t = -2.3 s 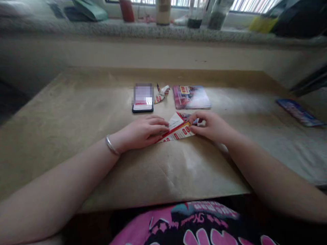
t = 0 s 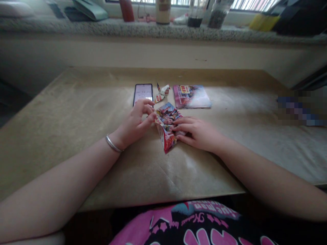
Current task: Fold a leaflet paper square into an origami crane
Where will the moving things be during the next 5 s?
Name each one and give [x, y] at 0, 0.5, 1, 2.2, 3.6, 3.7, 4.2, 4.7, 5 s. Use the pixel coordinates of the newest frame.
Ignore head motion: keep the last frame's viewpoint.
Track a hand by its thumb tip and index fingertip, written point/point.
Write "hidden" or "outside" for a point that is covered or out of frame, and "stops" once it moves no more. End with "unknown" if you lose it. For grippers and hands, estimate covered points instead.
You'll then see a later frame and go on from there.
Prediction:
colorful leaflet paper square: [169, 126] [168, 127] [169, 127] [175, 124] [170, 133] [168, 130] [168, 125] [174, 124] [175, 124]
left hand: [155, 115]/[154, 106] [162, 135]/[165, 112] [165, 138]/[164, 110] [163, 134]/[164, 116] [159, 120]/[159, 120] [155, 118]/[158, 112] [150, 119]/[155, 103] [152, 120]/[155, 112] [154, 122]/[155, 118]
right hand: [177, 137]/[172, 132] [181, 133]/[180, 124] [186, 127]/[189, 121] [189, 127]/[193, 118] [182, 123]/[182, 111] [182, 125]/[183, 109] [189, 125]/[189, 124] [193, 120]/[190, 115] [192, 123]/[189, 119]

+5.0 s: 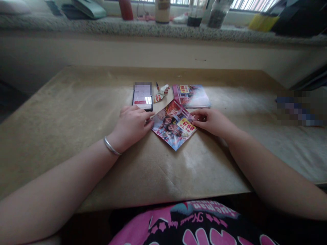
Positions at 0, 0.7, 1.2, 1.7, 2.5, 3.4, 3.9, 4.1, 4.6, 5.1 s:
colorful leaflet paper square: [174, 124] [175, 123] [174, 126] [174, 129] [172, 123] [167, 124] [168, 121] [168, 120] [167, 118] [165, 118]
left hand: [154, 122]/[154, 117] [154, 123]/[152, 123] [149, 120]/[149, 123] [148, 121]/[150, 124] [157, 127]/[156, 125] [154, 133]/[161, 132] [161, 136]/[168, 134] [161, 134]/[167, 135] [162, 132]/[160, 133] [159, 126]/[154, 131]
right hand: [192, 123]/[189, 119] [191, 121]/[190, 121] [196, 120]/[193, 122] [197, 122]/[192, 125] [193, 122]/[192, 122] [189, 129]/[185, 130] [187, 130]/[183, 131] [188, 131]/[184, 133] [188, 130]/[185, 133] [184, 130]/[181, 130]

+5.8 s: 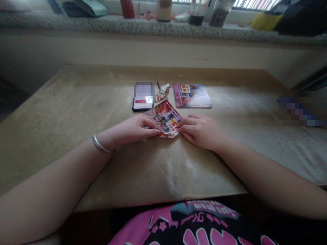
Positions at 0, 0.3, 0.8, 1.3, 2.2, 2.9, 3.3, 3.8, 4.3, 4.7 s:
right hand: [181, 132]/[180, 133] [182, 131]/[181, 131] [180, 130]/[173, 128] [179, 129]/[171, 127] [181, 128]/[173, 125] [180, 128]/[170, 124] [181, 128]/[171, 125] [181, 127]/[171, 125] [183, 127]/[175, 126] [185, 127]/[177, 127]

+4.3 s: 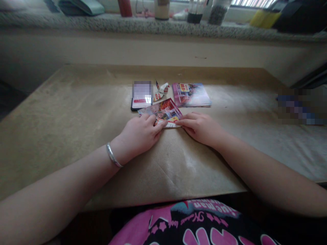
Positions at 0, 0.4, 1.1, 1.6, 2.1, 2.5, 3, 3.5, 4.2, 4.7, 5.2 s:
left hand: [161, 131]/[165, 122] [162, 131]/[165, 122] [165, 134]/[169, 123] [167, 135]/[170, 123] [167, 137]/[173, 125] [167, 137]/[172, 125] [167, 137]/[173, 125] [167, 137]/[172, 125] [167, 138]/[172, 124] [164, 140]/[173, 128] [163, 136]/[169, 130]
right hand: [183, 126]/[175, 126] [185, 126]/[177, 126] [190, 123]/[182, 123] [187, 128]/[181, 128] [189, 128]/[182, 129] [194, 127]/[187, 129] [200, 127]/[193, 130] [195, 124]/[187, 126] [186, 129]/[178, 130] [184, 130]/[174, 129] [182, 130]/[176, 130]

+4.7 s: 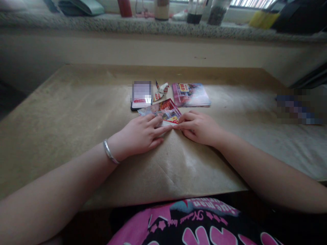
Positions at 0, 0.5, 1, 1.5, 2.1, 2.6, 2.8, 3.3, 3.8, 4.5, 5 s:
left hand: [163, 139]/[173, 127] [162, 135]/[169, 129] [151, 132]/[155, 135] [143, 131]/[148, 136] [157, 129]/[159, 125] [162, 126]/[158, 127] [167, 127]/[162, 128] [167, 126]/[162, 128] [165, 124]/[160, 126] [166, 125]/[163, 127] [168, 127]/[163, 129]
right hand: [183, 129]/[174, 129] [182, 129]/[175, 130] [183, 129]/[175, 130] [183, 129]/[176, 130] [180, 128]/[175, 126] [176, 125]/[176, 127] [176, 127]/[175, 129] [180, 126]/[179, 128] [188, 122]/[188, 124] [179, 125]/[180, 126] [177, 127]/[176, 130]

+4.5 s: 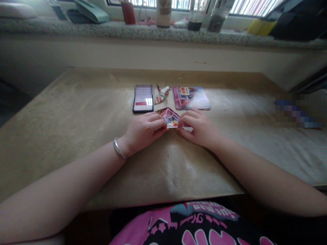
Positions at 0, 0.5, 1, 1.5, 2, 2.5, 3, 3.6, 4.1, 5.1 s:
colorful leaflet paper square: [170, 118] [170, 119] [172, 120] [171, 121] [170, 123] [171, 124] [171, 126] [171, 132] [173, 122] [176, 121]
left hand: [167, 127]/[164, 130] [169, 130]/[164, 131] [164, 129]/[160, 130] [155, 129]/[152, 131] [155, 132]/[156, 130] [161, 138]/[167, 132] [160, 138]/[167, 133] [161, 144]/[167, 137] [160, 133]/[168, 129] [166, 134]/[166, 132]
right hand: [179, 128]/[180, 129] [177, 130]/[177, 133] [185, 129]/[185, 132] [188, 131]/[188, 133] [187, 131]/[188, 133] [187, 127]/[184, 127] [186, 127]/[182, 128] [183, 125]/[179, 126] [189, 122]/[189, 124] [189, 135]/[185, 134]

